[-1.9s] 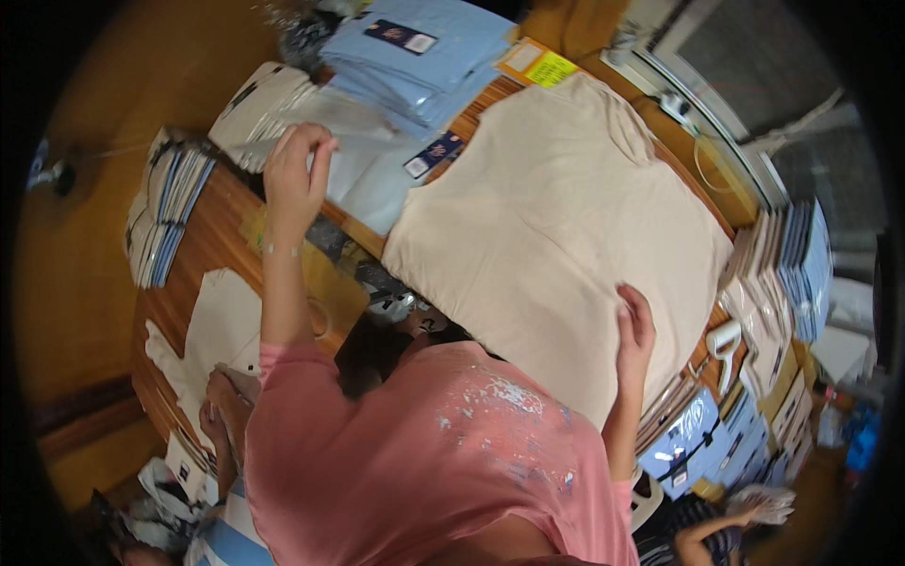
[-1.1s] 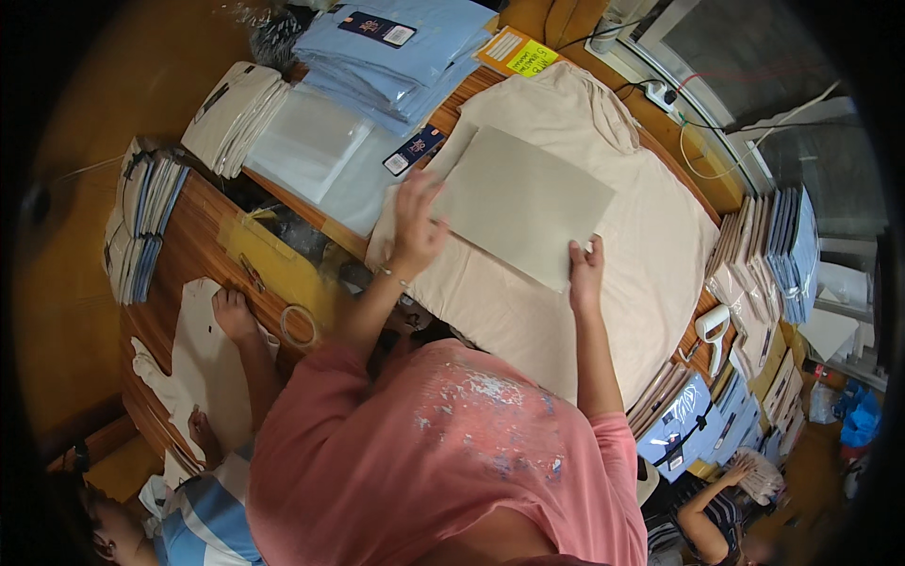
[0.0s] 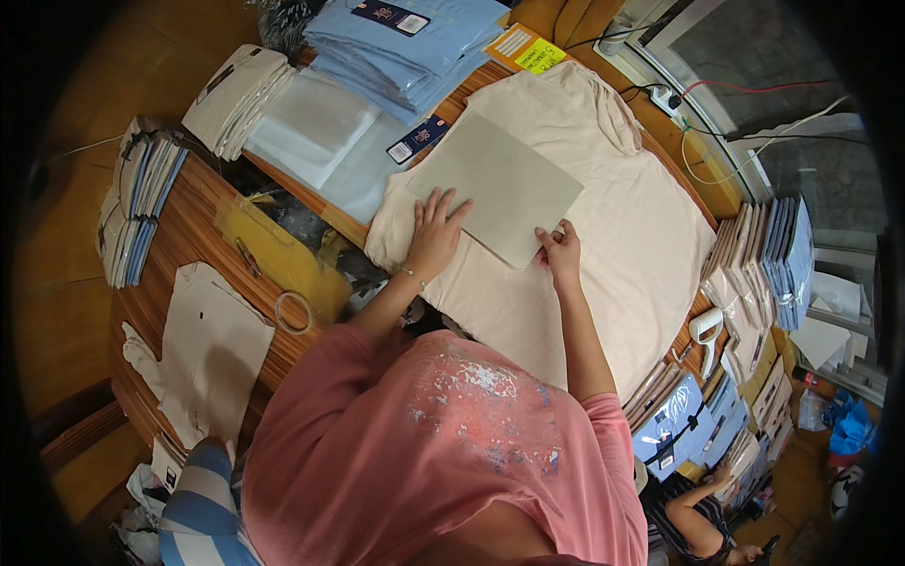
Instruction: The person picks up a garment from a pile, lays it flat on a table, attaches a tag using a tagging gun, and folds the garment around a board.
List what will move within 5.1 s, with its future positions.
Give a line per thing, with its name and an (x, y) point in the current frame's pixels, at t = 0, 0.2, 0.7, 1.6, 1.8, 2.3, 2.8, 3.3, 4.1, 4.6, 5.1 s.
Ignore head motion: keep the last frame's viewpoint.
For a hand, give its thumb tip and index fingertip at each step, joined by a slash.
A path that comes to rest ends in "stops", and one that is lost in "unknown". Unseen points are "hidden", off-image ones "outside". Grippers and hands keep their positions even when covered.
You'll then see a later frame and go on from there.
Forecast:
cream long-sleeved shirt: (552, 229) (552, 229) (543, 247) (606, 264) (606, 240) (603, 226) (608, 225) (573, 236) (543, 212) (562, 214) (548, 211)
left hand: (456, 227)/(468, 202) (455, 228)/(463, 200) (424, 294)/(437, 298) (484, 226)/(480, 197) (528, 202)/(533, 183) (557, 201)/(560, 194) (548, 197)/(562, 191) (539, 229)/(554, 217) (438, 182)/(434, 169) (457, 175)/(457, 162) (442, 185)/(475, 208)
right hand: (540, 229)/(552, 218) (539, 230)/(555, 207) (568, 423)/(564, 420) (651, 409)/(659, 400) (669, 362)/(669, 355) (680, 343)/(678, 335) (642, 306)/(670, 308) (611, 335)/(638, 326) (552, 186)/(563, 169) (495, 258)/(492, 247) (610, 101)/(613, 103)

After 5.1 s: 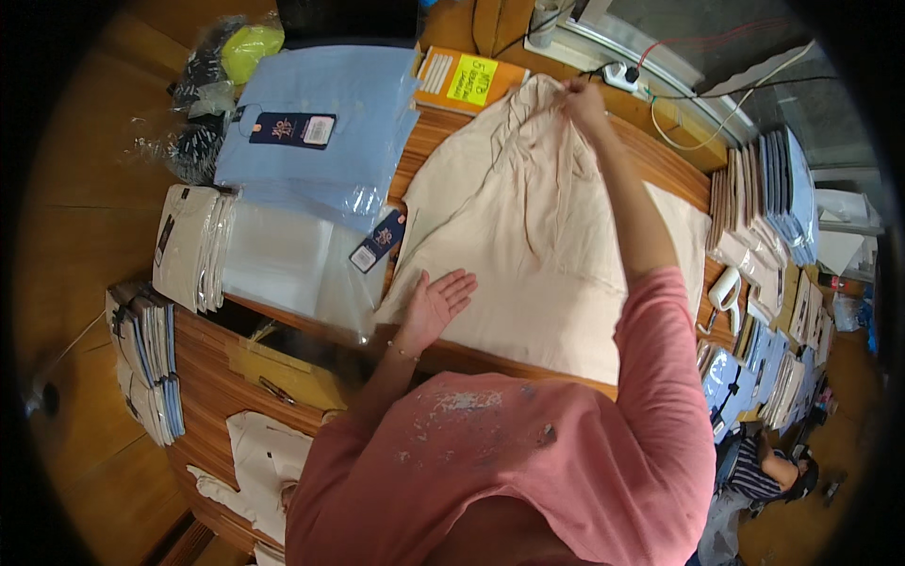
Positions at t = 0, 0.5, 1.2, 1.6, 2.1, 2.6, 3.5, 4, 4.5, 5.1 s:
cream long-sleeved shirt: (534, 241) (551, 261) (558, 264) (544, 251) (555, 301) (536, 300) (536, 316) (536, 310) (526, 306) (537, 306)
left hand: (422, 268)/(463, 272) (407, 275)/(437, 272) (385, 292)/(338, 272) (488, 130)/(465, 117) (423, 297)/(418, 281) (425, 322)/(414, 315) (463, 254)/(474, 247) (492, 286)/(473, 281) (428, 248)/(431, 234) (444, 230)/(423, 197)
right hand: (553, 95)/(556, 95) (649, 350)/(647, 337) (673, 314)/(661, 295) (686, 211)/(683, 207) (700, 365)/(697, 358) (671, 368)/(669, 372) (524, 323)/(509, 303) (653, 330)/(656, 327) (646, 315)/(654, 307) (630, 322)/(635, 310)

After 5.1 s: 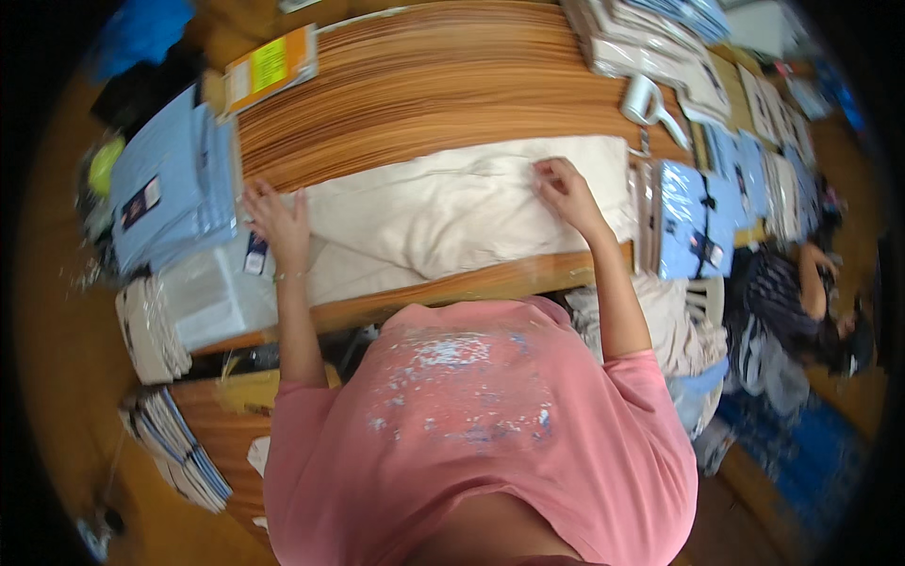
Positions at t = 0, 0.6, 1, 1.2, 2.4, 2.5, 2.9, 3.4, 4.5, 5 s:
cream long-sleeved shirt: (445, 215) (452, 210) (456, 208) (456, 206) (432, 214) (417, 214) (413, 214) (397, 214) (451, 205) (451, 202)
left hand: (304, 192)/(271, 176) (539, 219)/(536, 183) (544, 199)/(546, 188) (554, 227)/(554, 201) (506, 186)/(536, 190) (503, 191)/(524, 195) (480, 226)/(462, 193) (548, 237)/(524, 208) (361, 223)/(354, 218) (352, 225)/(350, 221)
right hand: (542, 185)/(542, 170) (605, 213)/(610, 211) (610, 219)/(614, 205) (616, 228)/(621, 206) (557, 240)/(553, 205) (552, 247)/(541, 211) (556, 225)/(545, 208) (544, 165)/(512, 167) (443, 145)/(448, 146) (428, 132)/(421, 132)

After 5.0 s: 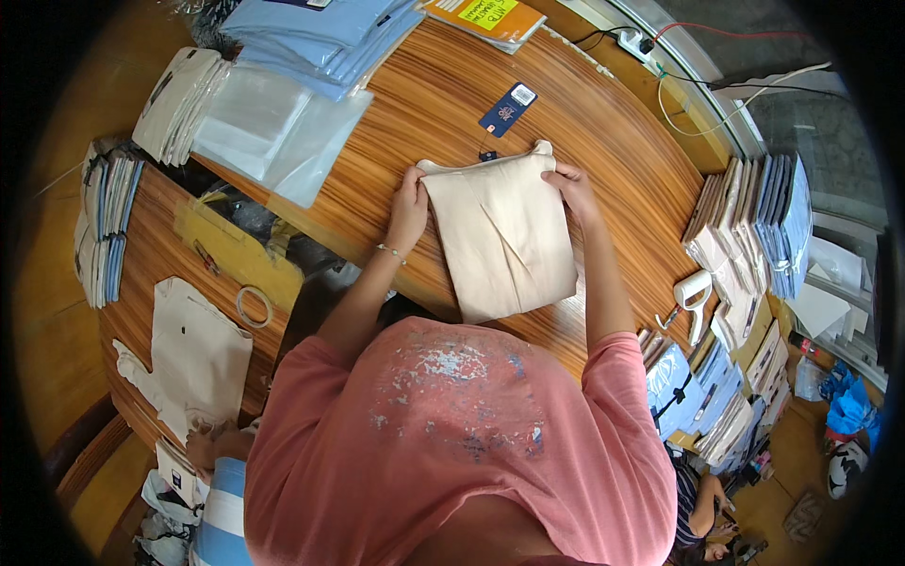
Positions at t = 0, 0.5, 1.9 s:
left hand: (422, 184)/(424, 179) (430, 183)/(434, 185) (492, 223)/(536, 200)
right hand: (543, 174)/(537, 169) (537, 172)/(533, 161) (545, 271)/(546, 265)

